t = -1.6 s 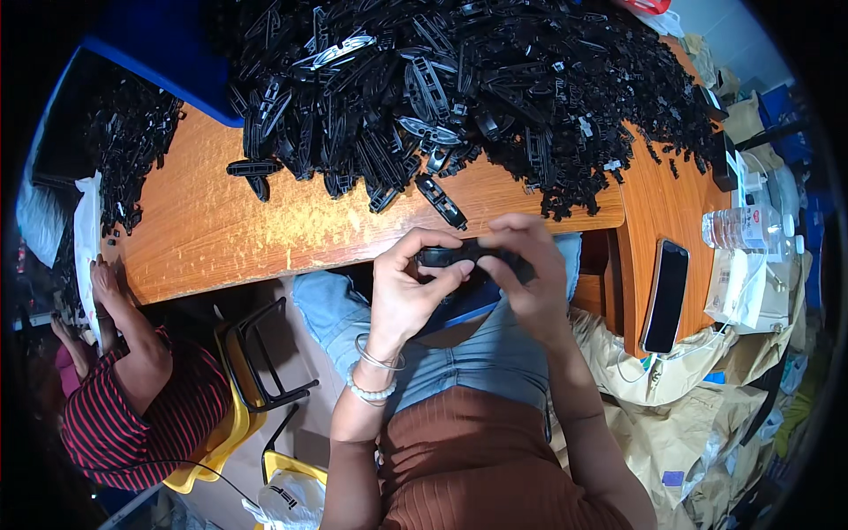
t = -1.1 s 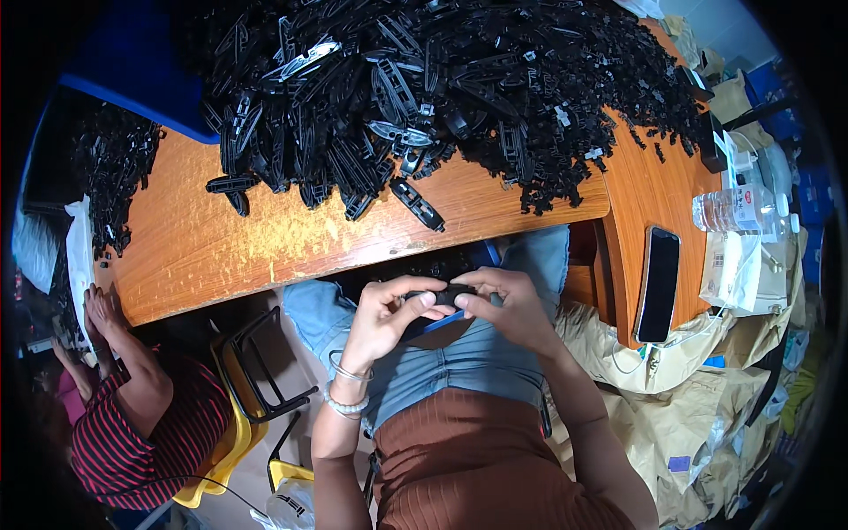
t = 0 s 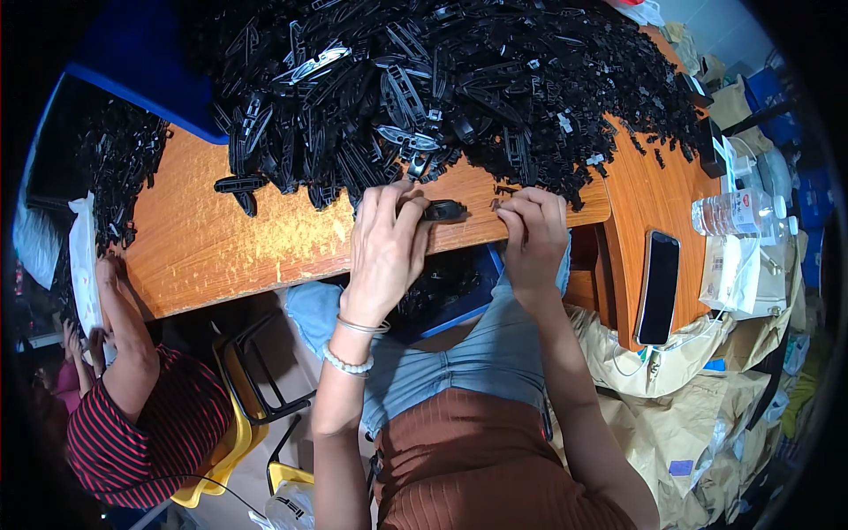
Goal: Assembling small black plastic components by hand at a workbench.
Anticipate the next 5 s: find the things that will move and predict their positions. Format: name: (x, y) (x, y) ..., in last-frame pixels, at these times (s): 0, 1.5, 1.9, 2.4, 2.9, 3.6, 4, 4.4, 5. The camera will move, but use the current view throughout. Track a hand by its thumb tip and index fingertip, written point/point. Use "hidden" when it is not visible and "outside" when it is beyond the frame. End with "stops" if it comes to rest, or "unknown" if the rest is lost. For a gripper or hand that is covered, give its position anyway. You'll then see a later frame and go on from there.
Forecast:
black oval plastic clip body: (419, 162) hidden (420, 178) (431, 245) (435, 275) (427, 293) hidden hidden hidden
black oval plastic clip body: hidden hidden hidden hidden (354, 177) (354, 177) (354, 180) (415, 218) (429, 262)
small black plastic insert: hidden hidden (466, 217) (467, 239) hidden hidden hidden hidden hidden
small black plastic insert: hidden hidden (433, 186) (433, 186) (433, 186) (433, 186) (441, 210) (450, 236) (454, 255)
left hand: (420, 222)/(421, 201) (411, 175)/(413, 172) (424, 195)/(406, 192) (415, 263)/(409, 239) (450, 289)/(442, 258) (415, 270)/(422, 260) (371, 180)/(347, 186) (405, 228)/(408, 214) (441, 271)/(439, 247)
right hand: (509, 207)/(512, 203) (516, 195)/(517, 190) (475, 222)/(478, 217) (481, 248)/(481, 237) (470, 272)/(463, 262) (456, 291)/(450, 275) (435, 193)/(430, 186) (461, 230)/(450, 220) (472, 255)/(470, 240)

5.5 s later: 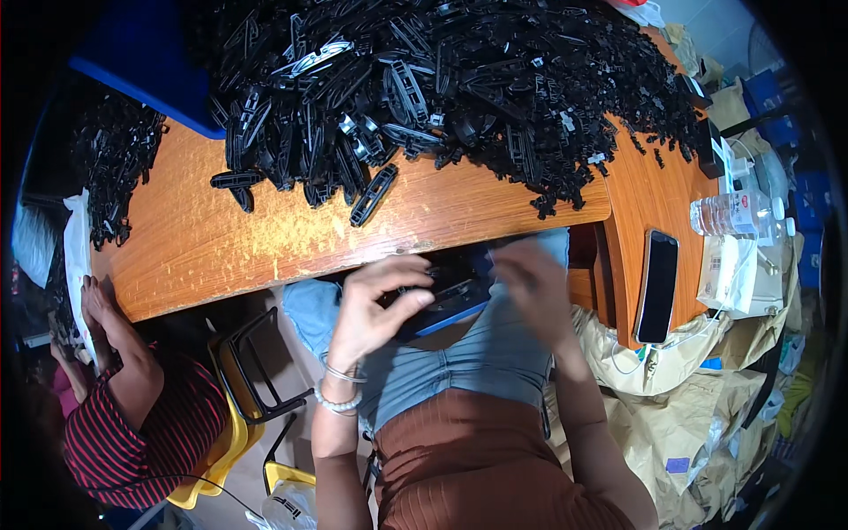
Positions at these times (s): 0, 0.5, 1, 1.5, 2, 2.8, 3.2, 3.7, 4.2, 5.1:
black oval plastic clip body: (374, 195) (389, 197) (429, 236) (441, 252) hidden hidden hidden hidden hidden hidden
black oval plastic clip body: hidden hidden hidden hidden (316, 175) (436, 231) (428, 248) (439, 272) hidden hidden
black oval plastic clip body: hidden hidden hidden hidden hidden (370, 175) (370, 175) (370, 175) (378, 172) (417, 230)
small black plastic insert: hidden hidden (477, 202) (477, 202) (477, 202) (456, 216) hidden hidden hidden hidden
small black plastic insert: hidden hidden hidden hidden hidden hidden hidden hidden (508, 202) (474, 215)
left hand: (424, 284)/(424, 273) (384, 213)/(371, 193) (430, 248)/(422, 218) (445, 264)/(445, 248) (333, 173)/(315, 162) (420, 234)/(427, 222) (438, 261)/(434, 234) (431, 269)/(437, 259) (371, 194)/(373, 166) (404, 236)/(406, 205)
right hand: (502, 270)/(499, 255) (501, 213)/(503, 200) (492, 215)/(495, 201) (473, 259)/(467, 244) (478, 246)/(470, 235) (470, 222)/(461, 209) (459, 240)/(455, 231) (458, 276)/(453, 256) (518, 207)/(524, 200) (485, 219)/(475, 200)

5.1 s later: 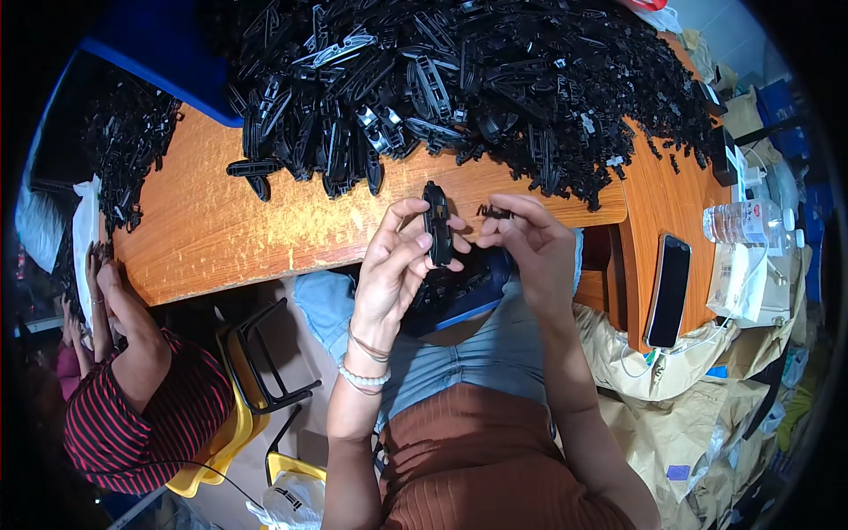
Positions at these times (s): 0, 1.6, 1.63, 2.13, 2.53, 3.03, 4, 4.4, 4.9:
black oval plastic clip body: hidden (331, 154) (331, 152) (449, 233) (451, 260) (462, 258) hidden hidden hidden
black oval plastic clip body: hidden hidden hidden hidden hidden hidden hidden (483, 176) (477, 195)
small black plastic insert: hidden (506, 205) (509, 204) (483, 246) (469, 254) hidden hidden hidden hidden
left hand: (424, 230)/(426, 199) (343, 156)/(318, 149) (343, 154)/(319, 148) (435, 246)/(437, 224) (453, 273)/(452, 246) (464, 269)/(457, 254) (523, 192)/(536, 165) (488, 208)/(495, 180) (472, 211)/(466, 192)
right hand: (505, 217)/(496, 197) (510, 229)/(508, 217) (515, 217)/(514, 205) (496, 244)/(482, 231) (485, 255)/(480, 245) (484, 272)/(479, 246) (548, 159)/(566, 129) (524, 166)/(529, 138) (537, 185)/(546, 153)

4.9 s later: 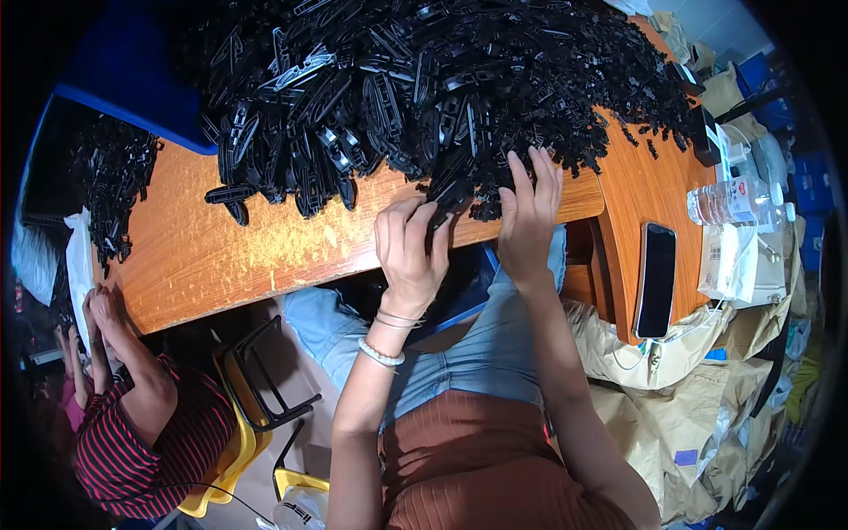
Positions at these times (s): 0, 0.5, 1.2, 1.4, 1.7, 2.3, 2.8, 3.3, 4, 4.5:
black oval plastic clip body: (447, 203) (397, 198) (460, 250) (456, 249) (473, 274) (440, 294) (440, 291) hidden hidden hidden
black oval plastic clip body: hidden hidden hidden hidden hidden hidden hidden hidden (416, 138) (393, 206)
small black plastic insert: hidden hidden (538, 214) (544, 218) (501, 254) hidden hidden hidden hidden hidden
small black plastic insert: hidden hidden hidden hidden hidden hidden hidden hidden (519, 219) (545, 204)
left hand: (443, 219)/(435, 201) (403, 208)/(383, 201) (462, 261)/(451, 245) (458, 261)/(448, 240) (472, 284)/(470, 257) (445, 305)/(437, 283) (439, 302)/(433, 285) (421, 248)/(417, 242) (408, 153)/(405, 138) (373, 218)/(364, 208)
right hand: (508, 186)/(514, 153) (553, 207)/(551, 178) (552, 219)/(551, 208) (559, 225)/(559, 217) (517, 267)/(513, 251) (478, 294)/(471, 285) (466, 302)/(458, 278) (487, 283)/(480, 265) (528, 220)/(530, 214) (551, 210)/(549, 197)

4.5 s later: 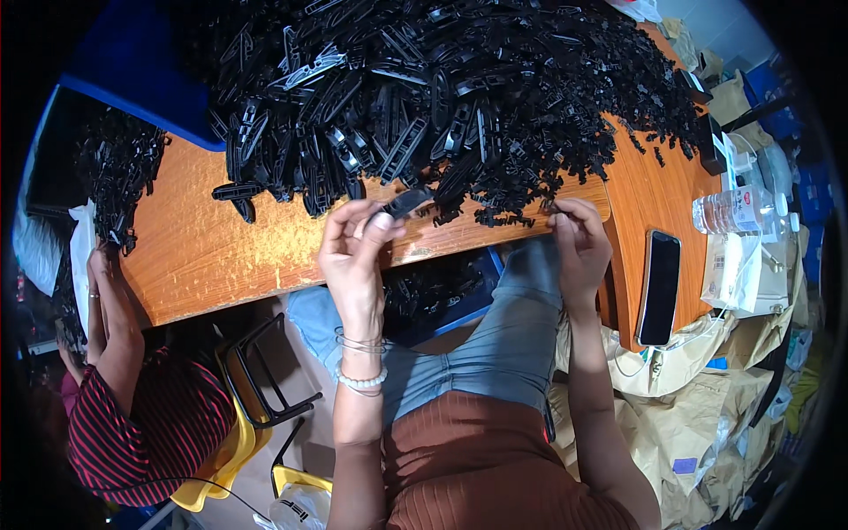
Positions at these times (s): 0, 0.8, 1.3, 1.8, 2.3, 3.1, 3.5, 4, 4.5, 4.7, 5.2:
black oval plastic clip body: (400, 208) (429, 281) (422, 294) hidden hidden hidden hidden hidden hidden hidden hidden
black oval plastic clip body: (404, 150) (404, 150) (404, 150) (412, 144) (401, 248) (428, 284) hidden hidden hidden hidden hidden
black oval plastic clip body: hidden hidden hidden hidden hidden hidden hidden (365, 133) (422, 263) (424, 280) (432, 283)
small black plastic insert: hidden hidden hidden (443, 222) (459, 230) hidden hidden hidden hidden hidden hidden
small black plastic insert: hidden hidden hidden hidden hidden hidden (492, 219) (478, 234) (461, 251) (447, 268) hidden
left hand: (380, 220)/(372, 210) (431, 290)/(426, 273) (424, 303)/(418, 289) (409, 161)/(388, 137) (412, 257)/(393, 237) (430, 299)/(428, 279) (385, 204)/(384, 203) (383, 139)/(367, 128) (425, 275)/(419, 248) (436, 290)/(432, 266) (434, 295)/(434, 278)
right hand: (557, 216)/(555, 202) (457, 287)/(454, 266) (440, 301)/(437, 280) (457, 224)/(457, 218) (472, 244)/(468, 230) (450, 295)/(443, 273) (499, 230)/(502, 221) (468, 233)/(466, 224) (477, 263)/(468, 248) (464, 275)/(457, 263) (458, 288)/(453, 264)

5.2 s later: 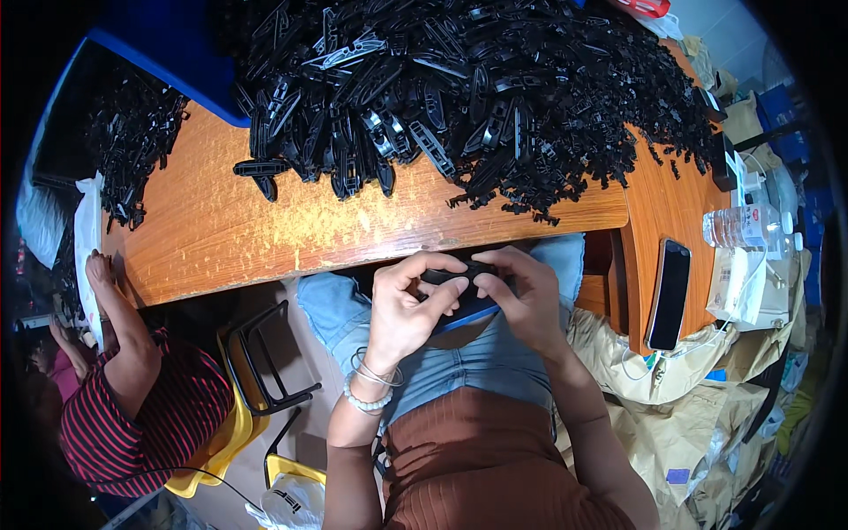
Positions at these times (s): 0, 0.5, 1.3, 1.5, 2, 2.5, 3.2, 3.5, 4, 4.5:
black oval plastic clip body: (432, 148) (431, 150) (430, 224) (463, 283) (485, 315) (477, 312) hidden hidden hidden hidden
black oval plastic clip body: hidden hidden hidden hidden hidden hidden hidden hidden (436, 209) (454, 263)
small black plastic insert: hidden hidden hidden hidden hidden hidden (547, 218) (517, 229) (496, 226) (472, 257)
left hand: (460, 286)/(460, 269) (433, 173)/(447, 141) (432, 228)/(414, 216) (463, 281)/(450, 274) (476, 318)/(471, 300) (479, 316)/(476, 303) (442, 270)/(442, 258) (488, 187)/(484, 163) (433, 219)/(429, 205) (462, 273)/(458, 254)
right hand: (481, 281)/(478, 257) (508, 212)/(509, 204) (503, 247)/(496, 233) (490, 270)/(482, 259) (485, 307)/(483, 301) (498, 313)/(497, 301) (550, 227)/(558, 220) (531, 235)/(536, 230) (511, 236)/(512, 229) (488, 265)/(482, 256)

